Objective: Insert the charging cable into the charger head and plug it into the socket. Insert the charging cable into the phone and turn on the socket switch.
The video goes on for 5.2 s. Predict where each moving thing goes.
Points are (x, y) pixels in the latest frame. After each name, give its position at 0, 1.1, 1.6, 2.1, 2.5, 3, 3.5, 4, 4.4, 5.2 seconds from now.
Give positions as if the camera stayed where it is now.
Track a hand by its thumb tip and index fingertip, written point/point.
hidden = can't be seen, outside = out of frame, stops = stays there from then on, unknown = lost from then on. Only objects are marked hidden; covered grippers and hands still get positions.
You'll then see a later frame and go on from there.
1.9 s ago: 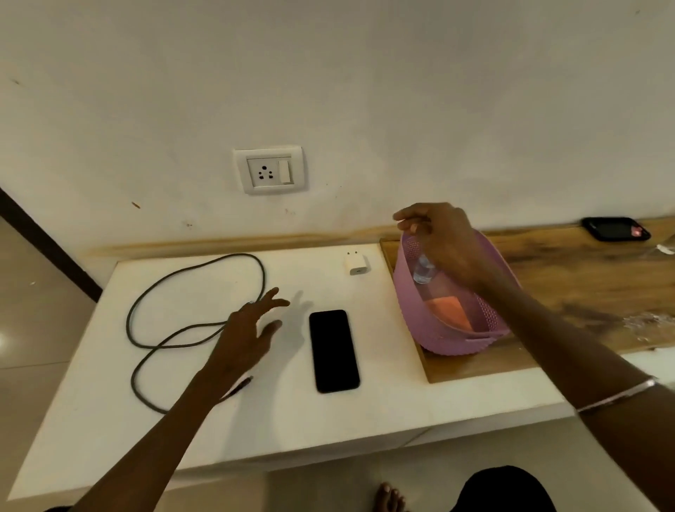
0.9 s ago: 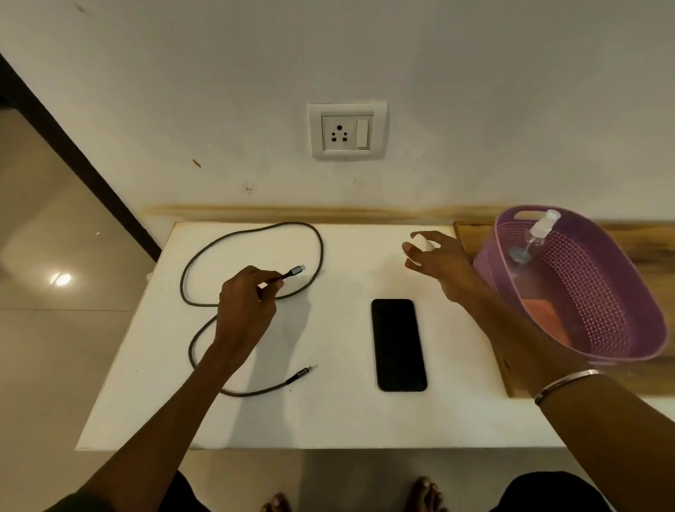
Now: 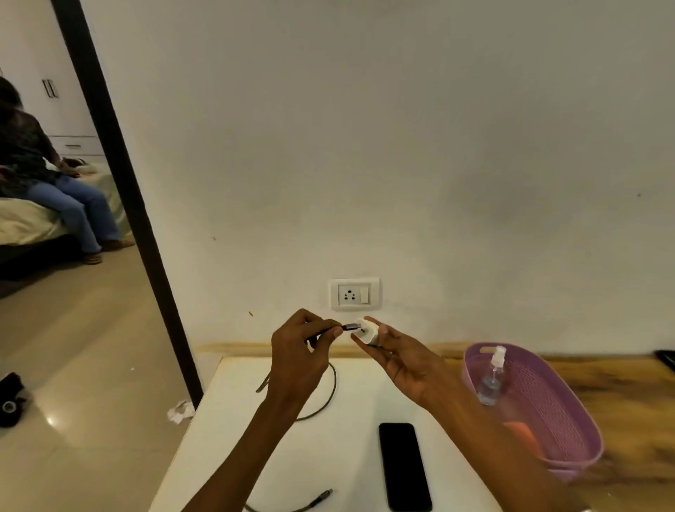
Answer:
dark charging cable: (320, 410) (281, 399) (282, 421) (325, 441) (305, 437) (314, 423) (315, 423) (322, 414) (318, 418) (285, 415)
white charger head: (367, 331) (389, 336) (396, 339) (393, 341) (357, 318) (351, 305) (353, 303) (355, 297) (355, 302) (350, 300)
left hand: (337, 331)/(340, 324) (370, 338)/(369, 336) (376, 347)/(372, 346) (388, 351)/(385, 357) (357, 326)/(352, 330) (356, 313)/(350, 319) (357, 308)/(348, 316) (349, 311)/(350, 308) (348, 310)/(349, 325) (335, 498)/(328, 474)
right hand: (374, 333)/(363, 325) (395, 333)/(390, 321) (398, 339)/(396, 323) (396, 340)/(390, 324) (396, 363)/(391, 347) (401, 361)/(399, 352) (397, 370)/(395, 357) (391, 376)/(388, 361) (390, 384)/(388, 369) (410, 437)/(418, 435)

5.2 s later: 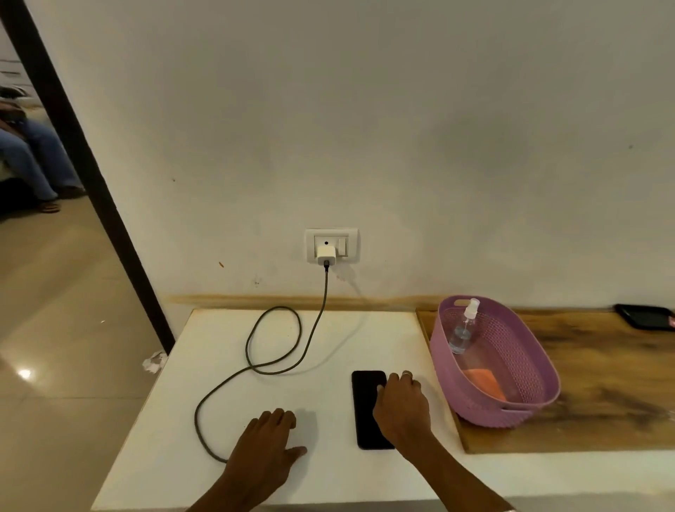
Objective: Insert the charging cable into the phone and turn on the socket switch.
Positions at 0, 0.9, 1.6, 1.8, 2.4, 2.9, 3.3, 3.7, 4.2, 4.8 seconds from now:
dark charging cable: (256, 367) (254, 371) (273, 388) (277, 396) (265, 410) (264, 415) (245, 411) (250, 409) (241, 395) (287, 388)
black smartphone: (369, 409) (373, 402) (399, 338) (396, 320) (404, 316) (406, 314) (396, 306) (394, 298) (415, 285) (393, 365)
left hand: (305, 442)/(299, 420) (320, 396)/(318, 404) (375, 371)/(381, 368) (385, 360)/(385, 352) (386, 357)/(385, 345) (388, 354)/(385, 345) (378, 350)/(366, 341) (368, 348)/(356, 342) (354, 383)/(366, 394) (271, 424)/(286, 427)
right hand: (380, 385)/(388, 384) (350, 411)/(383, 399) (422, 319)/(383, 322) (419, 307)/(381, 306) (423, 305)/(390, 302) (426, 299)/(395, 300) (420, 294)/(379, 298) (418, 291)/(368, 292) (441, 276)/(396, 280) (408, 349)/(379, 363)

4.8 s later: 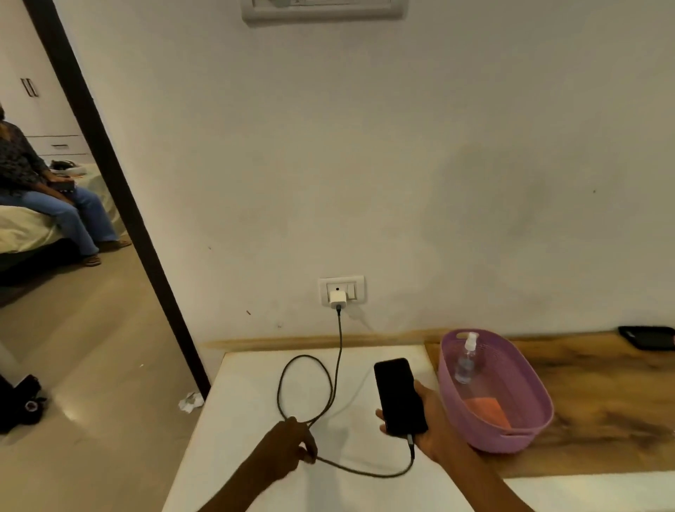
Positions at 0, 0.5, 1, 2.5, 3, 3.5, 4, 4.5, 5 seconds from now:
dark charging cable: (310, 421) (311, 417) (314, 416) (326, 396) (316, 410) (316, 410) (318, 410) (320, 409) (325, 406)
black smartphone: (400, 397) (388, 430) (388, 432) stops
left hand: (298, 453)/(311, 456) (295, 459)/(308, 460) (293, 460)/(311, 455) (311, 413)/(324, 404) (297, 442)/(307, 432) (314, 458)/(307, 452) (309, 454)/(307, 447) (309, 453)/(308, 446) (341, 429)/(346, 421)
right hand: (412, 382)/(388, 395) (399, 416)/(393, 434) (372, 439)/(404, 428) (355, 334)/(349, 303) (390, 372)/(391, 340) (403, 434)/(416, 415) (399, 456)/(410, 441) (400, 477)/(408, 450) (390, 485)/(403, 454)

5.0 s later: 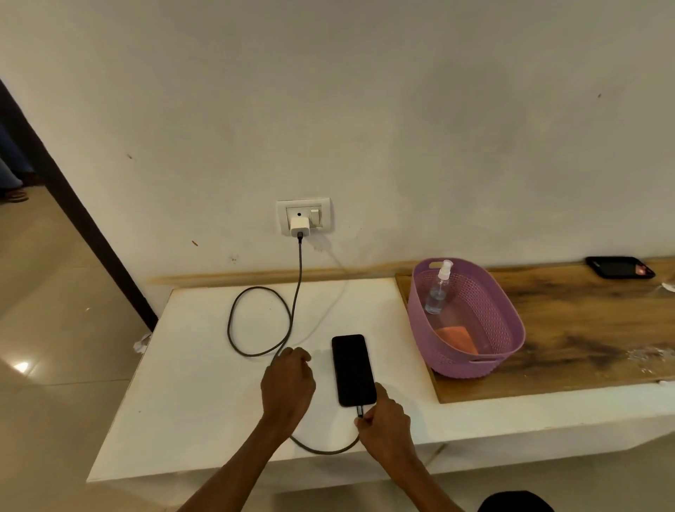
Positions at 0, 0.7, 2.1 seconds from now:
dark charging cable: (285, 341) (294, 320) (294, 319)
black smartphone: (353, 369) (354, 370) (341, 310)
left hand: (302, 365)/(308, 356) (291, 322)/(295, 315) (307, 315)/(301, 309)
right hand: (355, 415)/(369, 385) (340, 398)/(376, 372) (330, 329)/(361, 310)

